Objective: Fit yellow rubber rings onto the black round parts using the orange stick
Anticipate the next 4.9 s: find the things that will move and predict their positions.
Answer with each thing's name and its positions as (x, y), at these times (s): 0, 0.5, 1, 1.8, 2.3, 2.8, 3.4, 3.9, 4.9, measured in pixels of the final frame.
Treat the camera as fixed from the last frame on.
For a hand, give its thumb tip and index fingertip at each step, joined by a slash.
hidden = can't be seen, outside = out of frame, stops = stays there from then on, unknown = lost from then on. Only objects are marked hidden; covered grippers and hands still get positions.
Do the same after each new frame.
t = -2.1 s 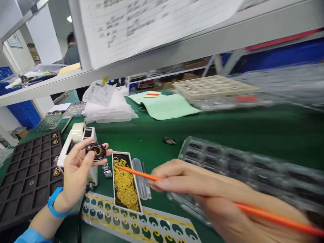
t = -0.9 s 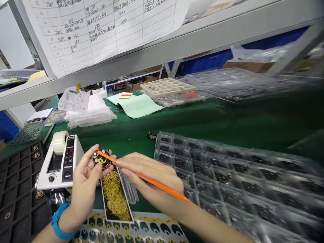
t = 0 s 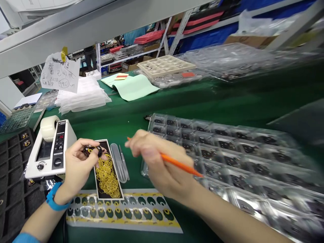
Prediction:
orange stick: (165, 157) (121, 162) (126, 155) (162, 119) (238, 150) (199, 126) (130, 136) (125, 136) (113, 139)
black round part: (93, 151) (101, 152) (103, 147) (84, 136) (83, 134) (96, 144) (104, 147) (105, 146) (101, 147)
left hand: (99, 148)/(98, 146) (105, 158)/(107, 140) (107, 156)/(105, 137) (94, 143)/(84, 125) (93, 142)/(83, 123) (102, 149)/(98, 132) (105, 155)/(105, 134) (106, 154)/(107, 135) (103, 145)/(100, 140)
right hand: (140, 145)/(133, 163) (111, 148)/(108, 152) (112, 153)/(115, 159) (138, 124)/(136, 125) (232, 155)/(226, 159) (181, 129)/(181, 138) (110, 145)/(113, 153) (110, 142)/(114, 150) (103, 144)/(105, 145)

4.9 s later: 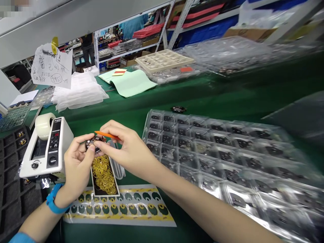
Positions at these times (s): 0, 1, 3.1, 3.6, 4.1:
orange stick: (107, 136) (123, 163) (118, 150) (116, 160) (113, 171)
black round part: (95, 144) (95, 154) (87, 149) (85, 150) (82, 151)
left hand: (97, 143)/(94, 137) (95, 154)/(93, 143) unknown
right hand: (97, 141)/(99, 143) (102, 147)/(98, 152) (96, 150)/(98, 152) unknown

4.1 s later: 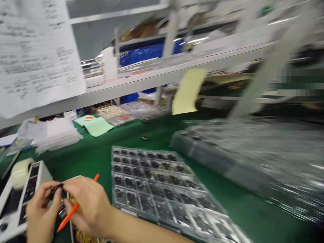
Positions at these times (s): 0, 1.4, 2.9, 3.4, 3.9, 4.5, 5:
orange stick: (77, 205) (86, 204) (95, 193) (85, 180) (79, 187) (80, 187) (82, 186)
black round part: (57, 192) (56, 199) (80, 173) (68, 187) (65, 202) (65, 201) (65, 197)
left hand: (58, 188)/(56, 188) (67, 198)/(67, 195) outside (30, 234)/outside (66, 201)/(63, 220) (66, 201)/(64, 218) (48, 196)/(44, 210)
right hand: (67, 199)/(62, 189) (70, 197)/(75, 205) (83, 174)/(88, 177) (73, 187)/(78, 187) (72, 194)/(78, 201) (73, 194)/(79, 201) (73, 191)/(81, 198)

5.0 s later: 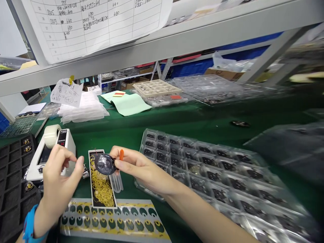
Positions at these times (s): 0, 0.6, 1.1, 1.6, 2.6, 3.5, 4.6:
orange stick: (121, 157) (114, 163) (117, 154) (108, 141) hidden (142, 172) (160, 178)
black round part: (105, 164) (99, 173) (102, 163) hidden (135, 134) stops
black round part: (29, 186) (29, 186) (29, 186) (29, 186) (76, 160) (93, 146) (97, 159)
left hand: (80, 158)/(77, 169) (114, 180)/(113, 166) (71, 190)/(70, 167) (8, 209)/(13, 205) (71, 161)/(69, 147) (94, 147)/(91, 134) (105, 157)/(103, 154)
right hand: (112, 161)/(115, 168) (107, 170)/(107, 176) (106, 159)/(110, 165) (101, 142)/(104, 146) unknown

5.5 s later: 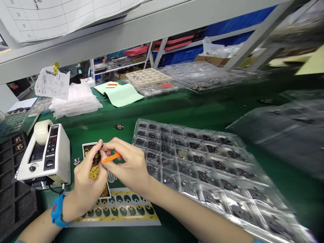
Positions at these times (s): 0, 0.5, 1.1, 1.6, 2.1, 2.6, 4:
orange stick: (111, 158) (105, 143) (236, 125) (163, 141) (118, 151) (111, 151) (116, 145)
black round part: (96, 156) (66, 136) (61, 137) (88, 145) (99, 153) (92, 147) (102, 150)
left hand: (100, 162)/(102, 142) (75, 141)/(69, 128) (67, 138)/(62, 126) (94, 145)/(91, 137) (109, 156)/(108, 151) (100, 148)/(99, 152) (105, 154)/(105, 140)
right hand: (104, 151)/(103, 156) (98, 149)/(105, 153) (203, 129)/(199, 133) unknown

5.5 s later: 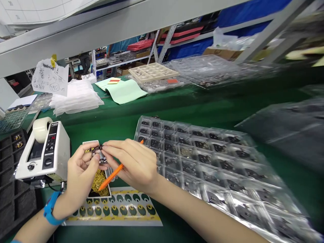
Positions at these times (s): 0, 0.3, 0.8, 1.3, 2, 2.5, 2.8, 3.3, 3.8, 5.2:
orange stick: (119, 168) (120, 170) (119, 171) (128, 174) (123, 161) (121, 154) (124, 148) (122, 152) (132, 141) (126, 150)
black round part: (99, 155) (99, 156) (99, 157) (96, 161) (94, 150) (95, 149) (92, 151) (94, 157) (104, 143) (108, 160)
left hand: (104, 153)/(100, 145) (101, 157)/(103, 146) (101, 159)/(103, 148) (103, 158)/(97, 156) (103, 150)/(96, 147) (99, 148)/(95, 147) (90, 150)/(94, 149) (88, 187)/(80, 172) (33, 187)/(39, 193) (102, 159)/(99, 174)
right hand: (106, 150)/(103, 152) (105, 152)/(102, 155) (108, 152)/(101, 156) (109, 156)/(107, 162) (103, 152)/(112, 161) (102, 151)/(112, 158) (100, 144)/(105, 158) (98, 159)/(108, 165) (109, 142)/(116, 152) (115, 158)/(120, 163)

